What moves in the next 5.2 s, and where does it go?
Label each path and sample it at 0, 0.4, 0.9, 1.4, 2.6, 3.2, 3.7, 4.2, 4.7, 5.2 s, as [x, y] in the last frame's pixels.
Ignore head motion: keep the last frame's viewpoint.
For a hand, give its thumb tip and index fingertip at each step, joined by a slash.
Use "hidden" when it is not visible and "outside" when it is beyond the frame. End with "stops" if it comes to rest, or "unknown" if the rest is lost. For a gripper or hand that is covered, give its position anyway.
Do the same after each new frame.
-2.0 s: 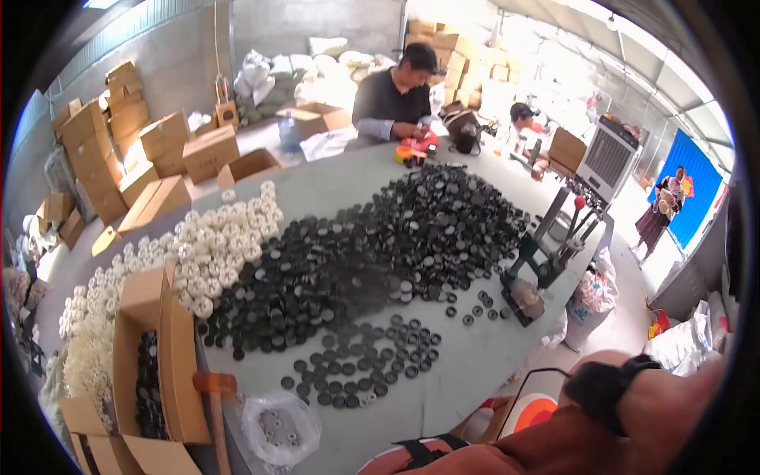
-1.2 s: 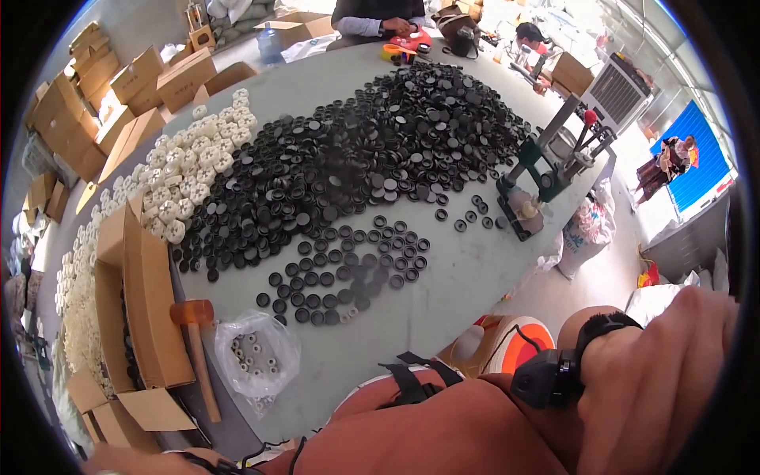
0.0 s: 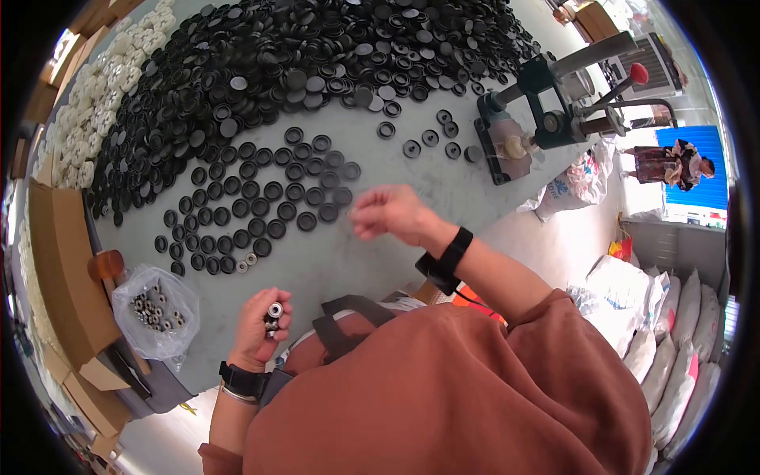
first handful of metal bearings: [273, 318] [256, 319] [263, 304] [270, 290] hidden [270, 280] [277, 284] [279, 290] [276, 291] [272, 274]
small metal bearing: hidden [364, 178] [350, 171] [353, 171] hidden [346, 174] stops
left hand: [270, 290]/[284, 294] [255, 292]/[262, 291] [260, 296]/[262, 299] [259, 265]/[279, 269] [281, 284]/[287, 292] [254, 247]/[284, 250] [262, 246]/[284, 264] [269, 252]/[298, 263] [265, 256]/[292, 266] [253, 243]/[282, 244]
right hand: [353, 218]/[353, 214] [363, 175]/[366, 175] [351, 171]/[355, 169] [354, 174]/[370, 172] [341, 164]/[338, 153] [296, 248]/[290, 237] [297, 272]/[272, 258] [321, 161]/[319, 146] [337, 151]/[337, 143] [294, 236]/[282, 228]

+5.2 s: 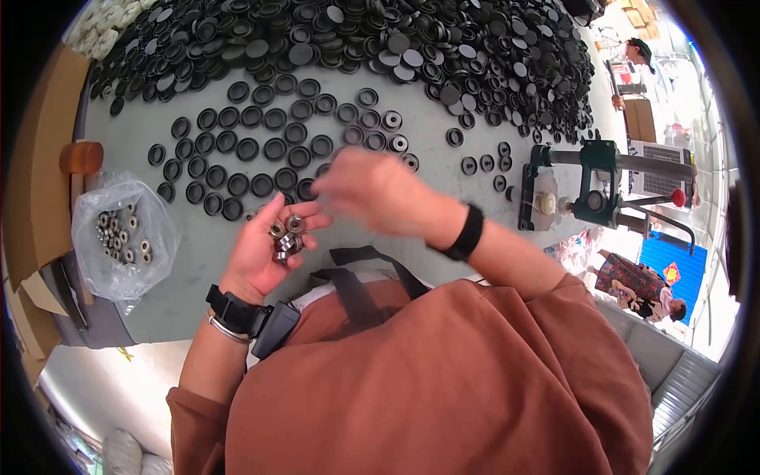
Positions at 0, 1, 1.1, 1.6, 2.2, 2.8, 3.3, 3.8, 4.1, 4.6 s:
first handful of metal bearings: [286, 239] [247, 279] [250, 274] [278, 246] [281, 254] [282, 249] [290, 258] stops
small metal bearing: hidden hidden hidden hidden hidden hidden hidden hidden [336, 208] [380, 144]
left hand: [276, 194]/[311, 209] [245, 238]/[255, 259] [246, 232]/[259, 254] [256, 194]/[292, 222] [274, 208]/[312, 227] [271, 203]/[310, 219] [274, 202]/[308, 234] [282, 201]/[321, 234] [289, 200]/[328, 228] [285, 208]/[321, 225]
right hand: [337, 208]/[326, 193] [369, 104]/[373, 93] [368, 102]/[372, 94] [300, 234]/[288, 225] [375, 132]/[379, 120] [373, 128]/[379, 118] [312, 246]/[294, 236] [319, 261]/[312, 251] [347, 219]/[344, 200] [380, 156]/[385, 140]

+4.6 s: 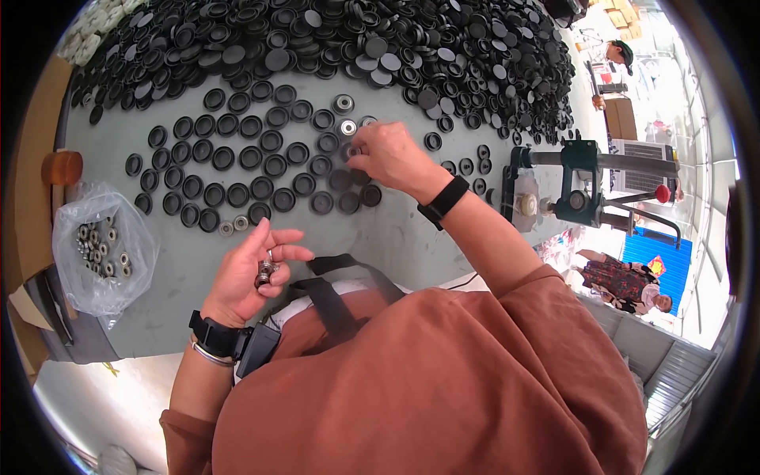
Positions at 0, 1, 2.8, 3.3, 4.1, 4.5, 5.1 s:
small metal bearing: hidden [368, 201] [367, 174] [364, 174] stops
small metal bearing: hidden hidden [288, 258] [288, 252] [350, 204] [346, 205] hidden
left hand: [259, 219]/[297, 236] [268, 220]/[303, 241] [260, 214]/[303, 229] [255, 208]/[302, 222] [259, 223]/[302, 237] [200, 252]/[233, 256] [114, 226]/[96, 226]
right hand: [355, 162]/[360, 146] [370, 201]/[374, 207] [363, 185]/[366, 169] [343, 203]/[344, 186] [356, 216]/[353, 201] [358, 213]/[355, 207] [340, 228]/[337, 217]

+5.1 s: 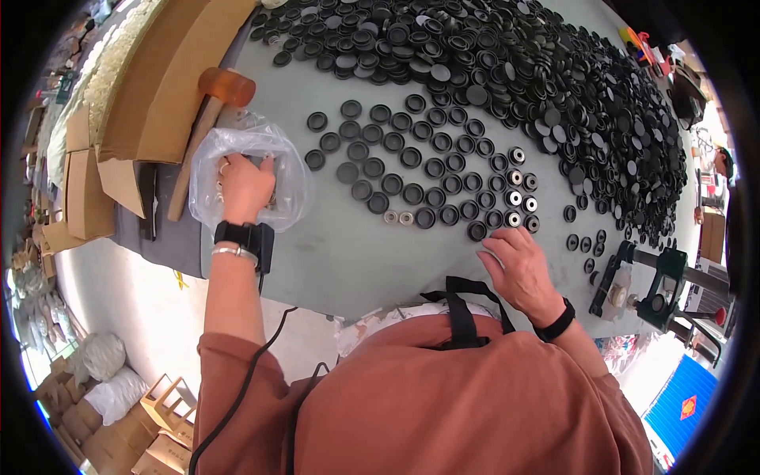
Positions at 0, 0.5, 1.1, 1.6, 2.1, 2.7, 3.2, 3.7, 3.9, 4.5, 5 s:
second handful of metal bearings: hidden hidden hidden [252, 167] [331, 227] [378, 267] [382, 262] [398, 256] [402, 266] [399, 264] [393, 265]
small metal bearing: hidden hidden hidden hidden hidden [501, 237] [496, 217] stops
small metal bearing: hidden hidden hidden hidden hidden hidden hidden hidden hidden [453, 261] [475, 226]
left hand: [266, 161]/[244, 152] [270, 145]/[251, 130] [265, 141]/[257, 138] [238, 144]/[249, 145] [323, 191]/[335, 206] [396, 230]/[401, 246] [402, 226]/[407, 243] [411, 213]/[423, 237] [423, 223]/[433, 246] [430, 234]/[436, 252] [420, 225]/[426, 245]
right hand: [488, 256]/[490, 246] [484, 264]/[487, 256] [489, 271]/[492, 263] [480, 273]/[483, 266] [374, 230]/[371, 208] [483, 246]/[488, 232] [489, 224]/[494, 216] [432, 244]/[424, 235] [430, 257]/[425, 246] [447, 273]/[449, 261] [474, 239]/[479, 227]

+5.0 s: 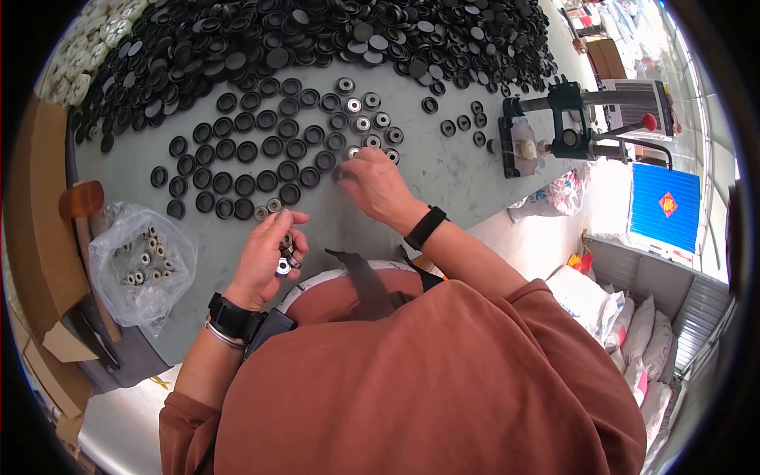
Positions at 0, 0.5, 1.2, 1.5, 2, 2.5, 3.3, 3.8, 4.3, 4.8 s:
left hand: [285, 208]/[304, 219] [286, 207]/[308, 221] [298, 222]/[315, 233] [294, 218]/[313, 232] [271, 201]/[296, 225] [276, 209]/[303, 225] [257, 196]/[300, 216] [263, 192]/[305, 215] [263, 196]/[305, 217] [252, 189]/[296, 204]
right hand: [347, 184]/[346, 170] [338, 188]/[337, 173] [333, 170]/[336, 159] [329, 169]/[332, 160] [298, 246]/[287, 232] [320, 189]/[317, 177] [285, 236]/[271, 224] [290, 234]/[279, 221] [341, 147]/[340, 137] [324, 166]/[327, 157]

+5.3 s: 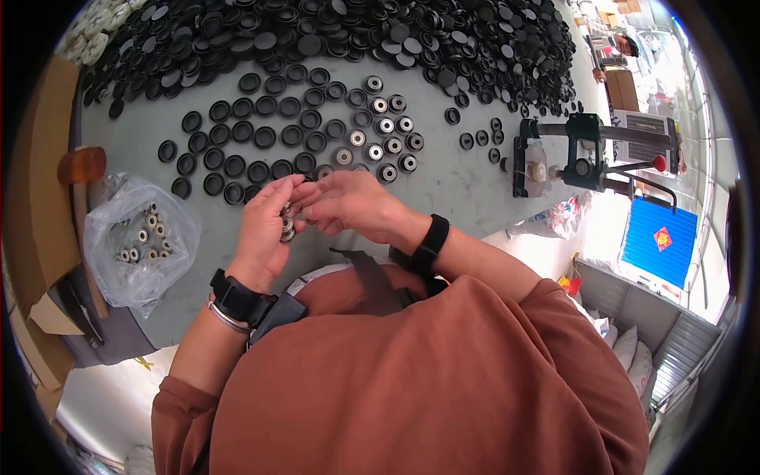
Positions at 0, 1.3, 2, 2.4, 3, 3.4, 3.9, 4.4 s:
second handful of metal bearings: [287, 223] [291, 235] [295, 239] [291, 238] [292, 235] [289, 239] [286, 226] [273, 240]
left hand: [286, 178]/[303, 180] [267, 177]/[307, 188] [284, 183]/[316, 202] [279, 183]/[311, 198] [274, 185]/[309, 195] [275, 184]/[309, 195] [266, 176]/[303, 179] [260, 193]/[295, 196]
right hand: [309, 207]/[311, 199] [309, 215]/[300, 210] [364, 107]/[367, 101] [361, 104]/[365, 98] [311, 226]/[296, 210] [341, 96]/[343, 82] [325, 110]/[326, 92] [314, 200]/[308, 183]

